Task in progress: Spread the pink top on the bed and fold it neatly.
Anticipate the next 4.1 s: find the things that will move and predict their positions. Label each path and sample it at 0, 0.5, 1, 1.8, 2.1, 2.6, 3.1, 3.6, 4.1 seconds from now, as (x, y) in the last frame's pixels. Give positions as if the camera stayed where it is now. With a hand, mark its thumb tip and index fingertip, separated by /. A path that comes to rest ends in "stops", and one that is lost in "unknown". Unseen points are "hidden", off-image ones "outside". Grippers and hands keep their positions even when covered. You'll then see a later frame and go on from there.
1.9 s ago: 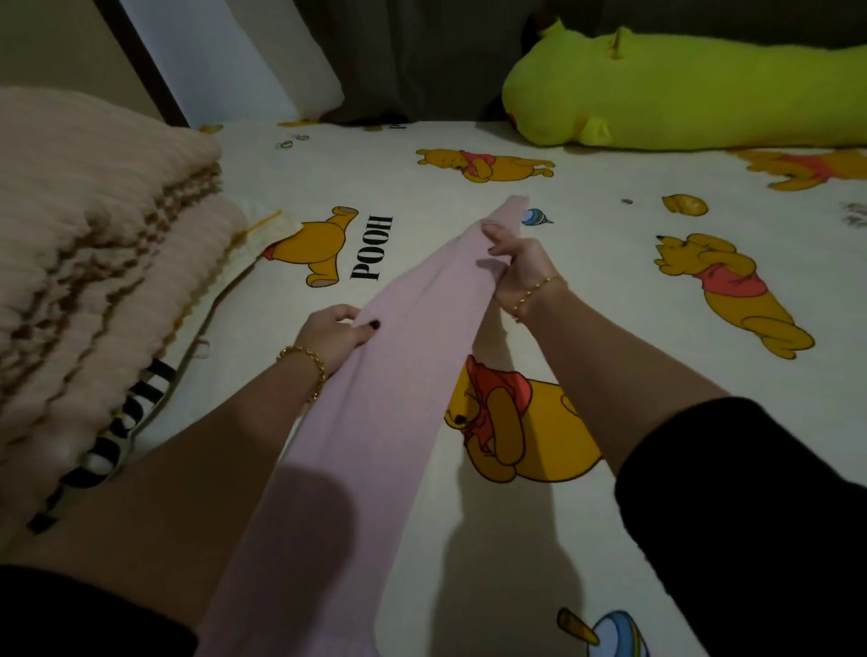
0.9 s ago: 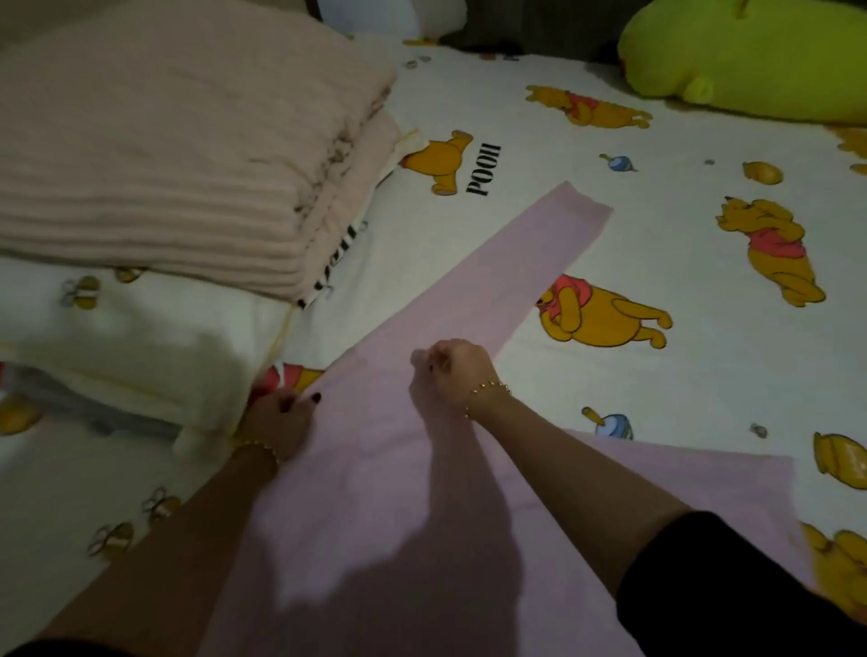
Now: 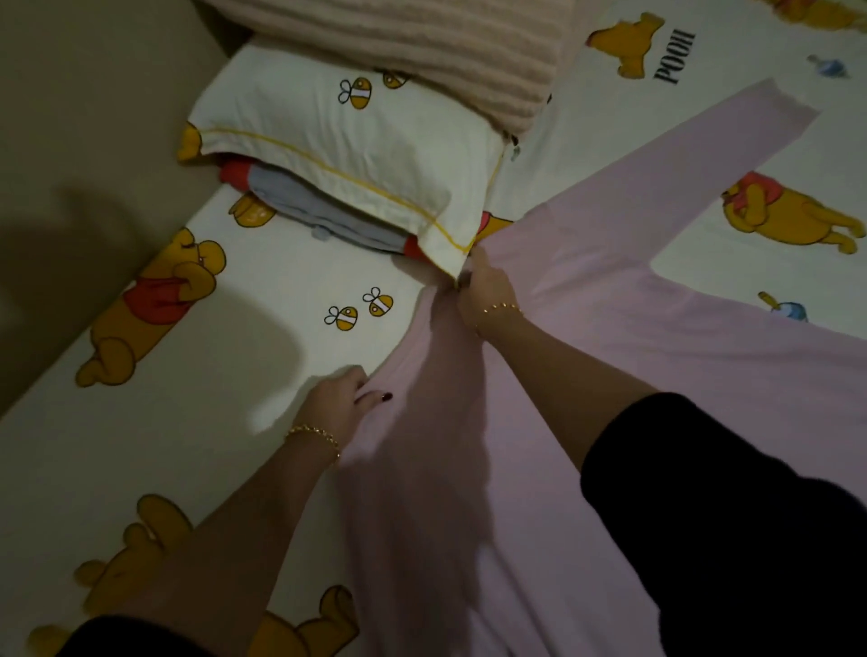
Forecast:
pink long-sleeved top: (542, 447) (635, 469) (672, 541) (663, 535) (671, 560) (697, 648) outside outside (690, 608)
left hand: (387, 388)/(362, 388) (405, 537)/(399, 536) outside outside/(406, 655) outside outside outside outside outside
right hand: (465, 282)/(470, 254) (590, 521)/(586, 515) outside outside outside outside outside outside outside

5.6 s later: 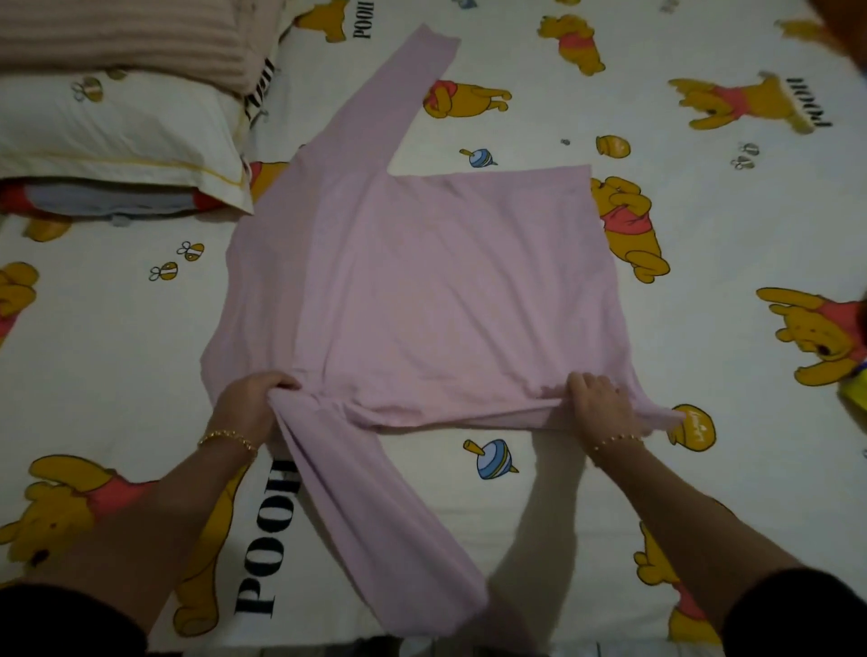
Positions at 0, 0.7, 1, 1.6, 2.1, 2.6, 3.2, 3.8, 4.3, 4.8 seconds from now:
pink long-sleeved top: (427, 298) (429, 264) (425, 259) (413, 254) (405, 256) (415, 254) (423, 251) (431, 249) stops
left hand: (275, 400)/(296, 388) (273, 284)/(282, 271) (267, 286)/(265, 285) (248, 281)/(265, 260) (354, 288)/(359, 288) (359, 283)/(359, 284) (353, 272)/(353, 278) (394, 276)/(385, 279) (367, 257)/(364, 265) (404, 271)/(387, 243)
right hand: (577, 398)/(575, 393) (533, 276)/(541, 275) (480, 278)/(486, 286) (391, 296)/(407, 309) (366, 318)/(378, 324) (369, 332)/(384, 351) (511, 280)/(510, 316) (543, 273)/(564, 287) (561, 255)/(576, 281) (562, 283)/(564, 246)

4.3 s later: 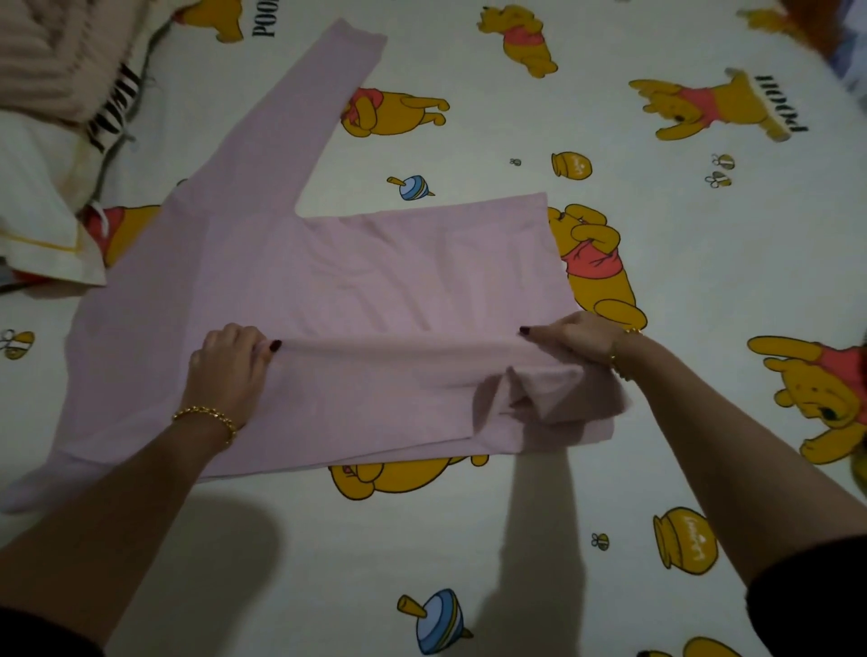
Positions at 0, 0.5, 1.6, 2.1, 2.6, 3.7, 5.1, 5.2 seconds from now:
pink long-sleeved top: (339, 329) (341, 329) (343, 335) (330, 338) (291, 350) (309, 354) (342, 480) (341, 487)
left hand: (259, 342)/(257, 353) (306, 365)/(284, 323) (164, 472)/(216, 397) (97, 465)/(89, 441) (61, 461)/(52, 448) (163, 484)/(173, 409) outside/(229, 591) outside/(228, 594)
right hand: (514, 329)/(536, 352) (518, 366)/(518, 310) (471, 437)/(466, 376) (272, 470)/(263, 402) (142, 467)/(158, 402) (408, 455)/(388, 396) (541, 617)/(535, 528) (526, 626)/(517, 525)

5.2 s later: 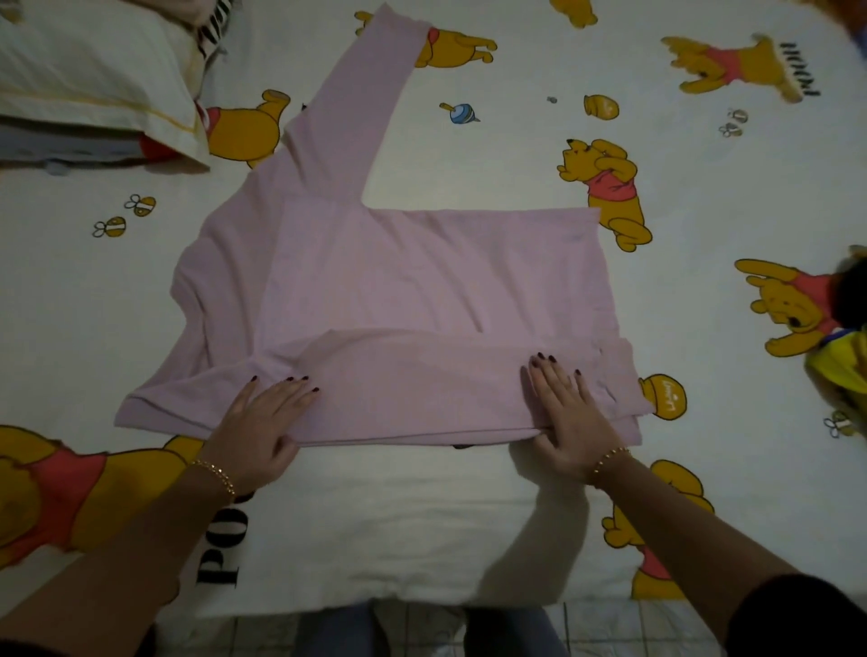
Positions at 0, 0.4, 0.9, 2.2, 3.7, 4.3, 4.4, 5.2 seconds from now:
pink long-sleeved top: (400, 322) (402, 323) (413, 324) (408, 366) (412, 366) (387, 362) (377, 351) (415, 372)
left hand: (288, 435)/(311, 391) (332, 294)/(336, 292) (367, 255)/(376, 206) (378, 300)/(389, 289) (276, 284)/(276, 272) (235, 272)/(257, 262) (262, 275)/(287, 249) (290, 308)/(285, 308)
right hand: (533, 429)/(532, 363) (507, 315)/(503, 268) (512, 232)/(500, 206) (552, 307)/(538, 296) (397, 272)/(399, 260) (312, 255)/(318, 255) (321, 232)/(324, 231) (504, 297)/(517, 285)

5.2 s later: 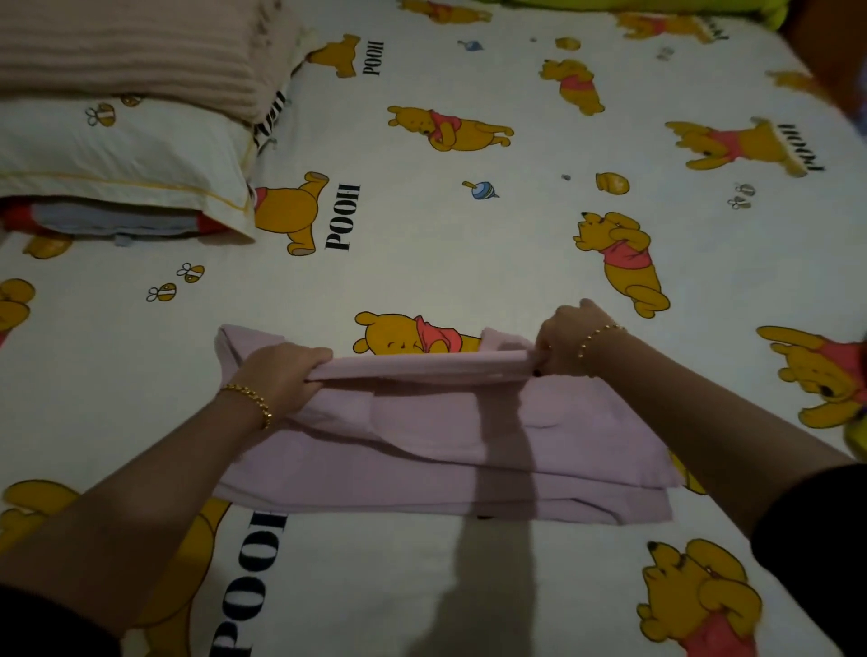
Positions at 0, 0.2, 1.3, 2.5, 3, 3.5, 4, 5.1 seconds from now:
pink long-sleeved top: (440, 440) (437, 437) (432, 437) (418, 436) (427, 434) (425, 439) (417, 435) (412, 434)
left hand: (322, 374)/(317, 374) (318, 409)/(315, 399) (281, 368)/(285, 367) (358, 388)/(350, 394) (343, 423)/(319, 418) (286, 412)/(275, 423) (311, 419)/(326, 388) (508, 449)/(506, 427)
right hand: (528, 366)/(540, 353) (560, 374)/(553, 358) (599, 330)/(606, 333) (584, 392)/(585, 392) (491, 416)/(497, 418) (366, 443)/(372, 439) (363, 443)/(374, 417) (601, 431)/(641, 438)

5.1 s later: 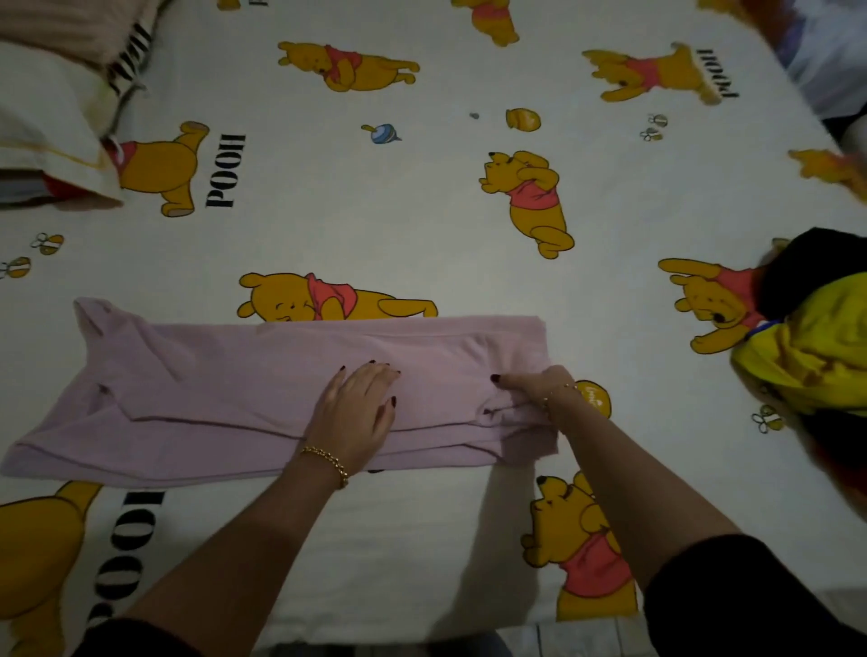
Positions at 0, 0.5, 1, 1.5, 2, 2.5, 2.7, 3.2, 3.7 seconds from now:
pink long-sleeved top: (305, 396) (356, 391) (317, 396) (268, 395) (221, 380) (202, 377) (235, 324) (316, 305) (328, 337)
left hand: (388, 401)/(394, 379) (433, 370)/(439, 368) (400, 395)/(396, 405) (326, 342)/(356, 364) (153, 399)/(179, 381) (138, 387)/(144, 376) (162, 346)/(167, 338) (212, 351)/(218, 346) (256, 340)/(255, 354)
right hand: (491, 375)/(538, 379) (547, 343)/(552, 339) (481, 360)/(488, 372) (386, 329)/(370, 347) (311, 355)/(323, 354) (227, 367)/(265, 364) (251, 302)/(279, 287) (326, 366)/(317, 343) (396, 330)/(402, 339)

